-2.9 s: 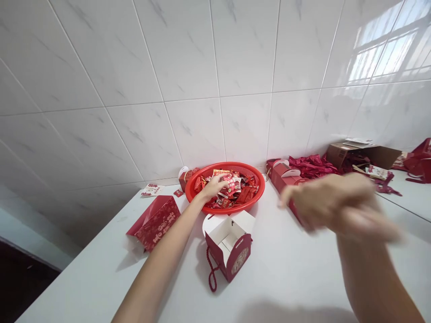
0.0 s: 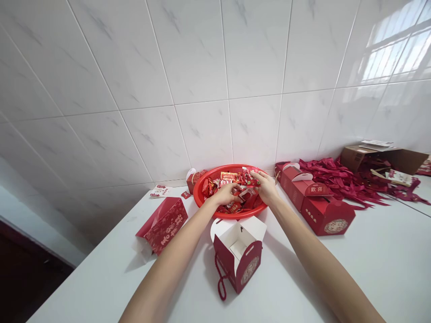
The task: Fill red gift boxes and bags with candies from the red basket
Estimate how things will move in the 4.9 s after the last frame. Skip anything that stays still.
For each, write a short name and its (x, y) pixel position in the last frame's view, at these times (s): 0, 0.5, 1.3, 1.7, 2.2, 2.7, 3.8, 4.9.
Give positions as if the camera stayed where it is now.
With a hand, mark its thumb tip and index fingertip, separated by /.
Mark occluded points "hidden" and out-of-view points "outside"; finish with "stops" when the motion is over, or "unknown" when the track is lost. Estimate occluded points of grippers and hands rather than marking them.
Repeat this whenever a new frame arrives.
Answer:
red gift box with cord handles: (238, 254) (238, 254) (238, 254) (238, 254) (238, 254) (238, 254) (241, 260) (243, 275)
handful of red and white wrapped candies: (249, 176) (248, 177) (252, 175) (254, 174) (255, 175) (255, 174) (231, 257) (231, 257)
left hand: (240, 201)/(241, 191) (234, 177)/(233, 175) (232, 202)/(238, 202) (230, 207)/(237, 201) (230, 200)/(237, 194) (231, 195)/(234, 190) (213, 249)/(214, 231) (220, 263)/(220, 249)
right hand: (249, 171)/(251, 173) (248, 172)/(249, 172) (251, 170)/(253, 172) (252, 169)/(254, 172) (253, 169)/(255, 172) (252, 169)/(254, 171) (231, 228)/(247, 223) (254, 256)/(262, 238)

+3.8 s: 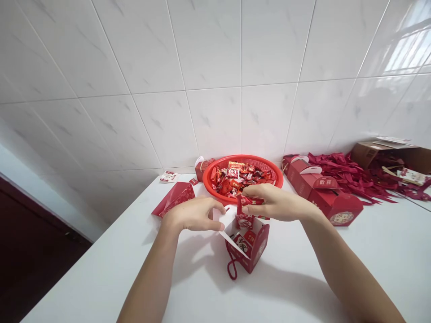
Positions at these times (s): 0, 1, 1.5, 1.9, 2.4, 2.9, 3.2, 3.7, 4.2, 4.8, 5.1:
red gift box with cord handles: (246, 242) (248, 255) (250, 253) (243, 241) (245, 245) (245, 243) (246, 242) (268, 237) (316, 197) (311, 187) (314, 186)
red paper gift bag with gold characters: (174, 198) (174, 198) (174, 198) (174, 198) (174, 198) (174, 198) (174, 198) (174, 198) (174, 198) (174, 198) (176, 207)
left hand: (224, 228)/(224, 214) (231, 241)/(230, 230) (235, 236)/(227, 239) (229, 226)/(221, 230) (243, 234)/(234, 232) (243, 247)/(234, 237) (243, 244)/(241, 232) (266, 229)/(273, 232) (222, 189)/(220, 184) (176, 193)/(169, 190) (176, 209)/(177, 196)
right hand: (243, 211)/(259, 207) (263, 237)/(270, 222) (259, 274)/(268, 254) unknown

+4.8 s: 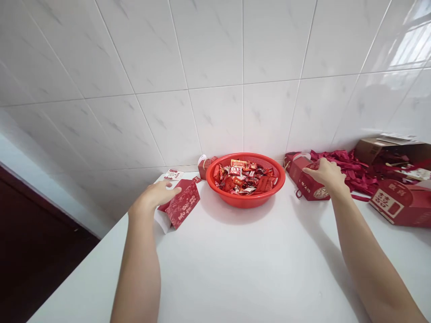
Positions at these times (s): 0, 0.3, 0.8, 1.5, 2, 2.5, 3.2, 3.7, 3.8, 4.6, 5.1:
red paper gift bag with gold characters: (181, 203) (181, 203) (201, 228) (242, 228) stops
handful of candies with a long red and gold packet: hidden hidden hidden hidden hidden hidden hidden (248, 178) (249, 178) (251, 171) (250, 165)
left hand: (180, 190)/(173, 187) (180, 205)/(181, 193) (202, 212)/(203, 213) (235, 203)/(224, 213) (226, 168)/(223, 175) (248, 187)/(238, 190) (237, 195)/(240, 194) (243, 181)/(246, 176) (243, 180)/(246, 174) (245, 181)/(247, 168) (245, 168)/(246, 165)
right hand: (302, 167)/(313, 165) (286, 164)/(289, 161) (231, 219)/(226, 189) (263, 223)/(256, 210) (254, 181)/(252, 182) (253, 186)/(252, 186) (250, 193)/(247, 186) (254, 184)/(253, 183) (254, 184)/(253, 183) (254, 164)/(255, 166) (254, 171)/(256, 166)

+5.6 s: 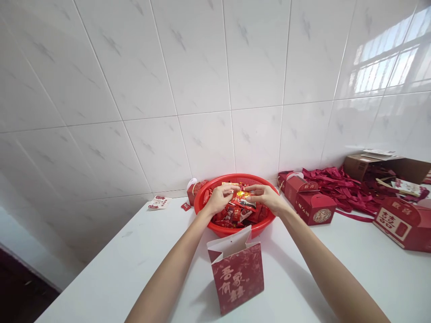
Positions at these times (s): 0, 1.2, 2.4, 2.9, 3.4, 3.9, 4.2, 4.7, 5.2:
handful of candies with a long red and gold packet: (244, 195) (253, 187) (254, 188) (256, 188) (257, 188) (256, 188) (254, 189) (252, 193) (249, 192)
left hand: (232, 194)/(241, 191) (235, 195)/(235, 192) (233, 190)/(238, 196) (224, 210)/(229, 205) (227, 213)/(230, 204) (236, 196)/(233, 203) (232, 187)/(233, 191) (235, 198)/(234, 187) (239, 197)/(236, 200)
right hand: (246, 199)/(244, 190) (249, 188)/(249, 187) (247, 192)/(248, 187) (249, 190)/(250, 184) (248, 190)/(249, 186) (249, 190)/(249, 186) (247, 194)/(247, 187) (245, 197)/(244, 192) (242, 198)/(240, 193)

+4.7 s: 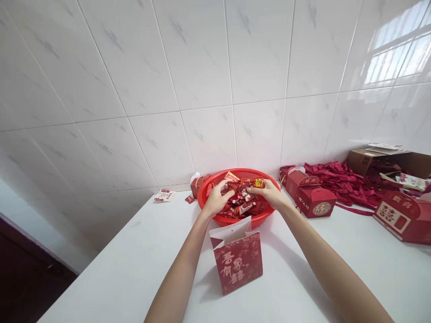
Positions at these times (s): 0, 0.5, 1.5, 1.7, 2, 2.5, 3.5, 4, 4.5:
red paper gift bag with gold characters: (238, 257) (238, 257) (241, 254) (241, 253) (242, 254) (242, 254) (242, 252) (242, 246) (243, 244)
handful of candies with a long red and gold packet: (252, 186) (249, 185) (254, 187) (249, 194) (243, 201) (235, 225) hidden hidden hidden
left hand: (236, 191)/(235, 181) (240, 189)/(237, 193) unknown
right hand: (246, 190)/(244, 186) (242, 191)/(241, 186) (238, 201)/(239, 191) (234, 209)/(233, 195) (229, 214)/(228, 200) (229, 228)/(226, 225) (242, 224)/(235, 220) (245, 220)/(257, 228) (259, 224)/(260, 227)

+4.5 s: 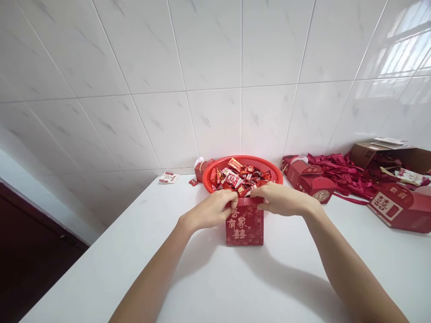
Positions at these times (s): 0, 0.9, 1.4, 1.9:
red paper gift bag with gold characters: (244, 222) (279, 206) (357, 168) (341, 189)
left hand: (227, 209)/(230, 211) (237, 195)/(238, 190) (240, 202)/(239, 204) (240, 202)/(237, 207)
right hand: (261, 205)/(262, 207) (291, 182)/(294, 189) (372, 162)/(367, 163) (337, 162)/(341, 158)

